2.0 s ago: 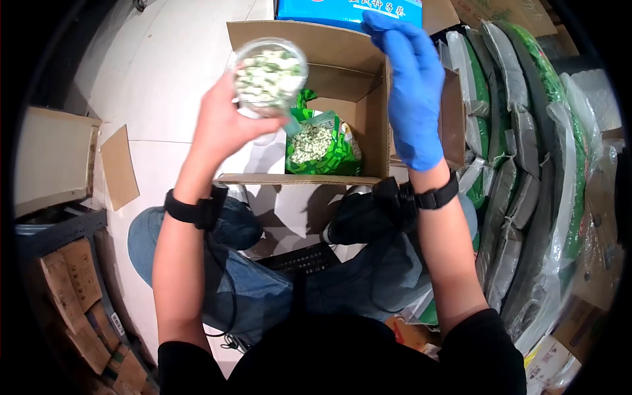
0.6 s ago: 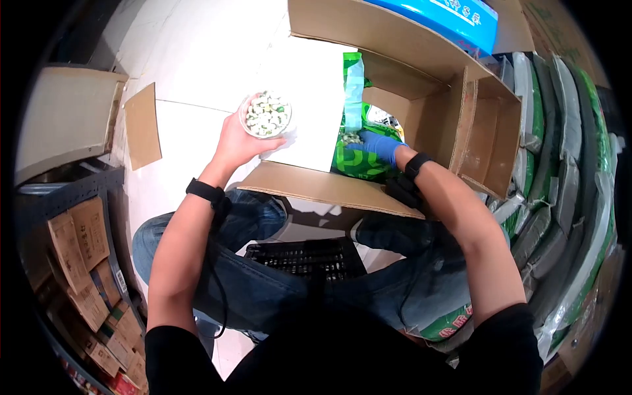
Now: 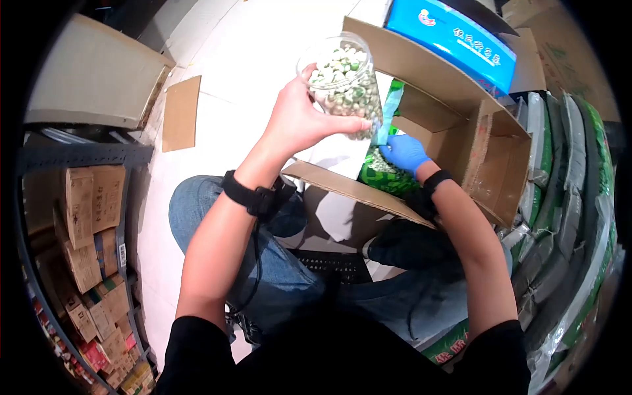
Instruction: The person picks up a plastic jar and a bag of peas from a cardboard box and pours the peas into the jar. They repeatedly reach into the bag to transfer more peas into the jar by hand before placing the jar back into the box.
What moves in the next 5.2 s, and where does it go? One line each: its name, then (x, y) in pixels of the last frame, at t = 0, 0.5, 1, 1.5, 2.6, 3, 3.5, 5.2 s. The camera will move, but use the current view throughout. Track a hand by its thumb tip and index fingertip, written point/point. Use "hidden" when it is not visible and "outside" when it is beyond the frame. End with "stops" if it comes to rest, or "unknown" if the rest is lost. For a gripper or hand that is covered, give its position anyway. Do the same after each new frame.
clear plastic jar of peas: (345, 87) (396, 118) (419, 135) (446, 149) (429, 146) (432, 139) (442, 133) (368, 43)
handful of coated peas: hidden hidden (496, 122) (481, 112) hidden hidden hidden hidden
left hand: (369, 122)/(346, 76) (411, 154)/(390, 101) (418, 174)/(401, 125) (434, 183)/(425, 139) (434, 173)/(426, 129) (435, 171)/(425, 126) (438, 161)/(425, 113) (231, 61)/(229, 60)
right hand: (382, 144)/(390, 147) (399, 129)/(405, 136) (489, 82)/(489, 97) (461, 86)/(462, 90) (442, 134)/(445, 125) (439, 143)/(441, 125) (426, 153)/(456, 103) (380, 33)/(400, 35)

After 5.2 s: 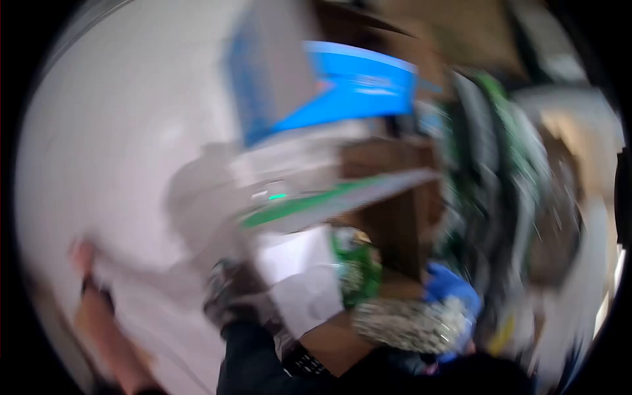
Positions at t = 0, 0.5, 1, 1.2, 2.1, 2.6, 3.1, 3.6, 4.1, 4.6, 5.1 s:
clear plastic jar of peas: (410, 325) (411, 314) (411, 302) (405, 296) (454, 300) (478, 370) outside (437, 329) (414, 312) (433, 315) (439, 324)
handful of coated peas: hidden hidden hidden hidden hidden hidden hidden hidden (447, 276) (452, 315) hidden

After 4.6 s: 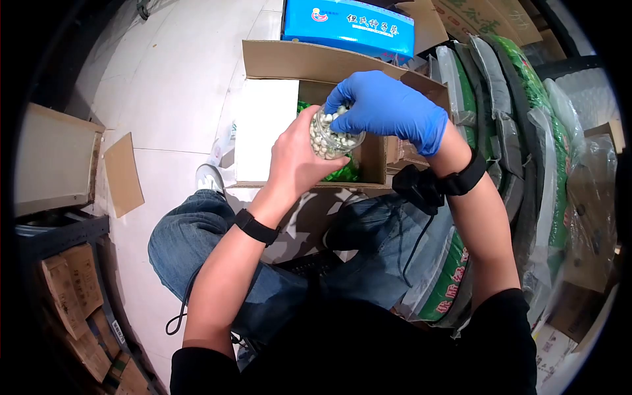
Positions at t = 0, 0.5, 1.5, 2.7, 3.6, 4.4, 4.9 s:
clear plastic jar of peas: (334, 133) (328, 130) (288, 109) (343, 127) (361, 129) stops
handful of coated peas: hidden hidden hidden (385, 86) (397, 97) hidden hidden
left hand: (343, 155)/(319, 107) (343, 152)/(314, 103) (313, 128)/(268, 87) (353, 149)/(328, 106) (368, 148)/(349, 104) (368, 149)/(348, 105) unknown
right hand: (339, 121)/(336, 107) (352, 106)/(331, 91) (302, 155)/(307, 149) (364, 66)/(357, 78) (382, 78)/(378, 86) (383, 81)/(373, 91) (394, 80)/(370, 89)

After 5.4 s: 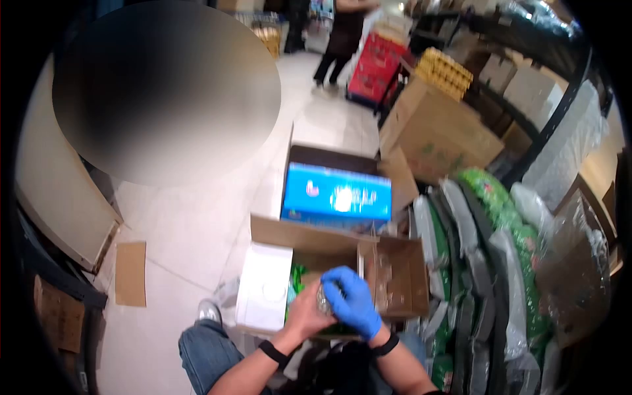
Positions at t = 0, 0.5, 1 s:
clear plastic jar of peas: (325, 299) (312, 294) (306, 294)
left hand: (339, 311)/(326, 277) (323, 303)/(311, 274) (313, 307)/(306, 278)
right hand: (326, 285)/(326, 276) (306, 306)/(307, 273) (302, 307)/(302, 273)

